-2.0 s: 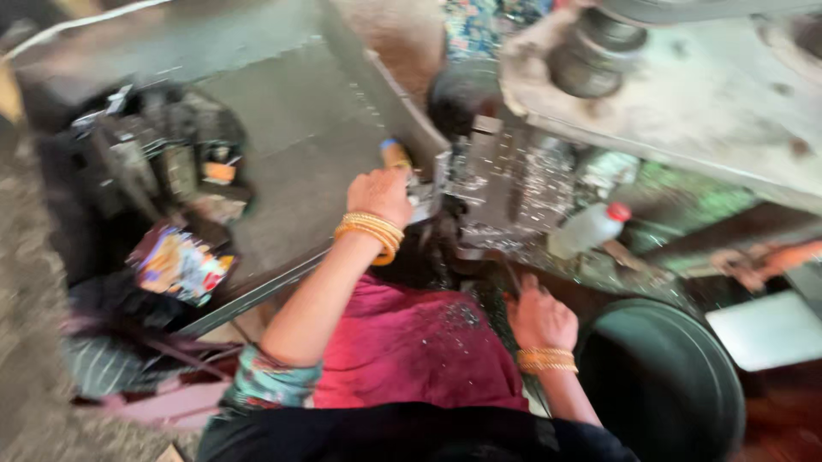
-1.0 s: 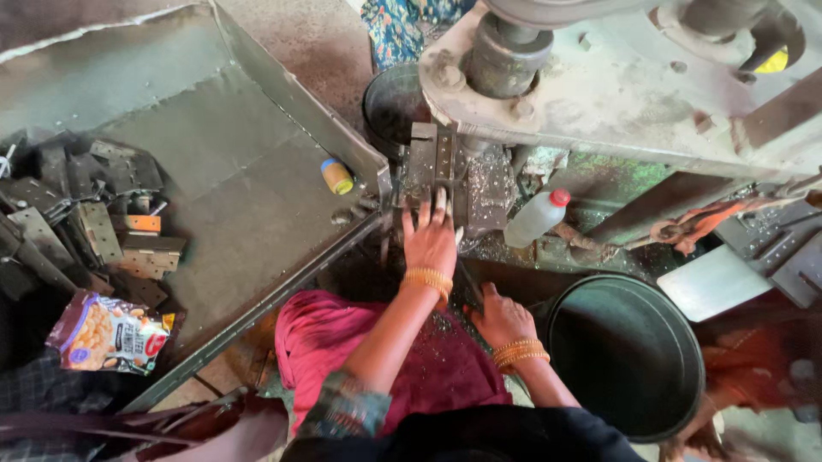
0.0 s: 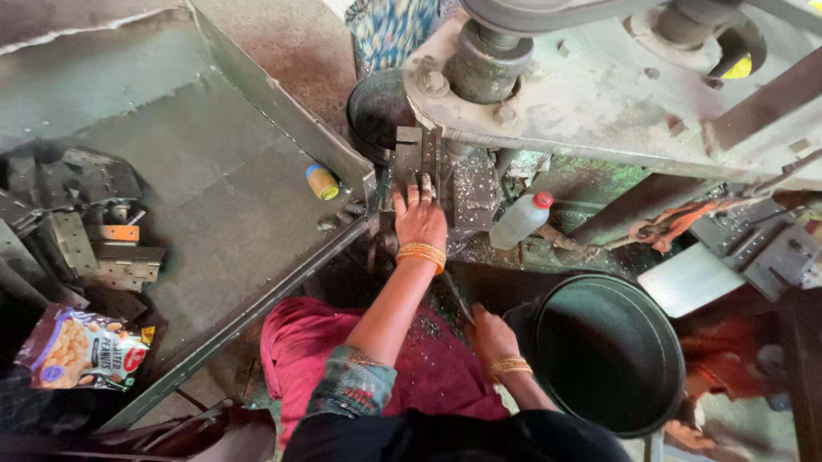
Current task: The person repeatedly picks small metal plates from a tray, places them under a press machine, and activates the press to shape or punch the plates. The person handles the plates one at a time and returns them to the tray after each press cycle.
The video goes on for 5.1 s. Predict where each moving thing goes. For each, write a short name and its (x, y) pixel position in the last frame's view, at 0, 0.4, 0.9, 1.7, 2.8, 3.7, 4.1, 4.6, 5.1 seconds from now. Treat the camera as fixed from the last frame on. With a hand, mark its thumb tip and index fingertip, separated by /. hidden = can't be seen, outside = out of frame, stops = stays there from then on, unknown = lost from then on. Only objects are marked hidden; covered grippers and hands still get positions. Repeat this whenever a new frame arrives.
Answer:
metal press lever handle: (459, 298) (455, 297) (457, 300) (462, 279) (463, 294) (463, 283) (467, 293) (474, 283) (499, 279)
steel hinge plate: (430, 160) (429, 159) (430, 164) (429, 216) (435, 169) (436, 152) hidden hidden hidden
left hand: (432, 207)/(430, 199) (434, 214)/(432, 211) (430, 209)/(429, 201) (433, 233)/(439, 220) (439, 218)/(432, 209) (432, 194)/(429, 191) (436, 192)/(435, 169) (183, 241)/(121, 241) (203, 191)/(184, 186)
right hand: (462, 311)/(476, 307) (461, 318)/(471, 315) (467, 323)/(475, 316) (463, 290)/(477, 278) (463, 315)/(478, 311) (463, 316)/(476, 310) (471, 319)/(482, 309) (493, 281)/(505, 272) (530, 265)/(536, 259)

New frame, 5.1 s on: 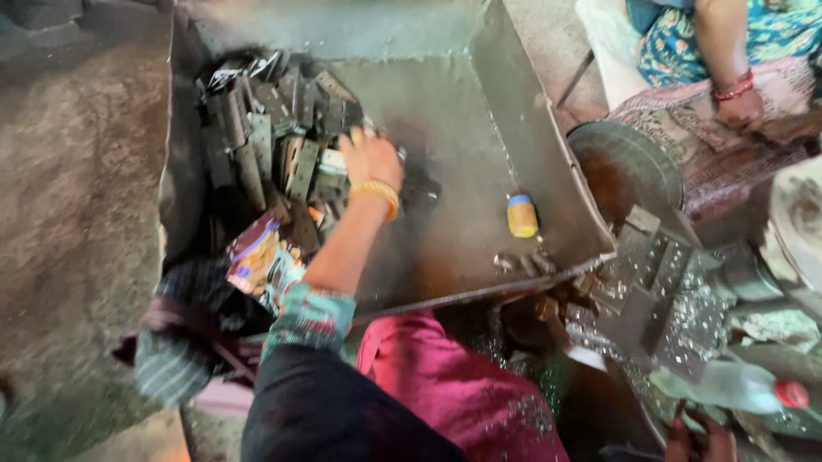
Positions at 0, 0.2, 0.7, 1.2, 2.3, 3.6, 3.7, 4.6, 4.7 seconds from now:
metal press lever handle: (632, 395) (630, 408) (629, 410) (632, 382) (631, 371) (613, 363) (619, 361) (661, 374) (661, 374)
steel hinge plate: hidden hidden hidden hidden hidden (414, 182) (401, 187) (549, 362) (548, 369)
dark steel hinge plate: (417, 190) (410, 212) (410, 212) (410, 212) hidden hidden hidden hidden hidden
bunch of steel hinge plates: (327, 103) (279, 101) (347, 128) (354, 149) (412, 260) stops
left hand: (391, 154)/(376, 141) (345, 119)/(307, 81) (374, 142)/(345, 105) (377, 166)/(351, 138) (353, 179)/(321, 158) (389, 171)/(388, 171) (393, 196)/(395, 183) (554, 366)/(553, 354) (550, 363)/(549, 351)
right hand: (684, 406)/(695, 403) (682, 395)/(688, 393) (670, 385)/(675, 386) (670, 381)/(674, 383) (658, 392)/(678, 385) (633, 390)/(657, 383) (633, 387)/(657, 384) (555, 397)/(557, 368) (560, 395)/(555, 369)

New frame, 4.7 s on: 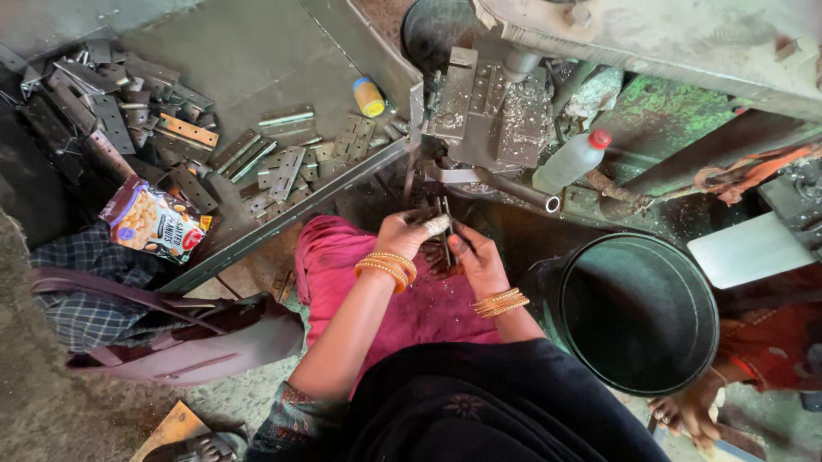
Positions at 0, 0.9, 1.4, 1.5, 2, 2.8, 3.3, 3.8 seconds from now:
metal press lever handle: (516, 190) (500, 202) (496, 241) (500, 226) (490, 240) (496, 215) (501, 213) (497, 245)
steel hinge plate: (442, 225) (481, 96) (489, 93) (487, 92) (488, 82) (477, 143) (489, 99) (493, 92)
left hand: (441, 219)/(442, 212) (480, 164)/(473, 156) (487, 152)/(481, 143) (487, 145)/(481, 137) (480, 127)/(479, 123) (477, 173)/(473, 148) (492, 149)/(487, 136) (483, 149)/(480, 150)
right hand: (453, 237)/(448, 222) (517, 223)/(521, 214) (494, 255)/(511, 255) (495, 254)/(512, 253) (499, 257)/(510, 254) (505, 231)/(522, 220) (501, 226)/(518, 218) (491, 259)/(507, 258)

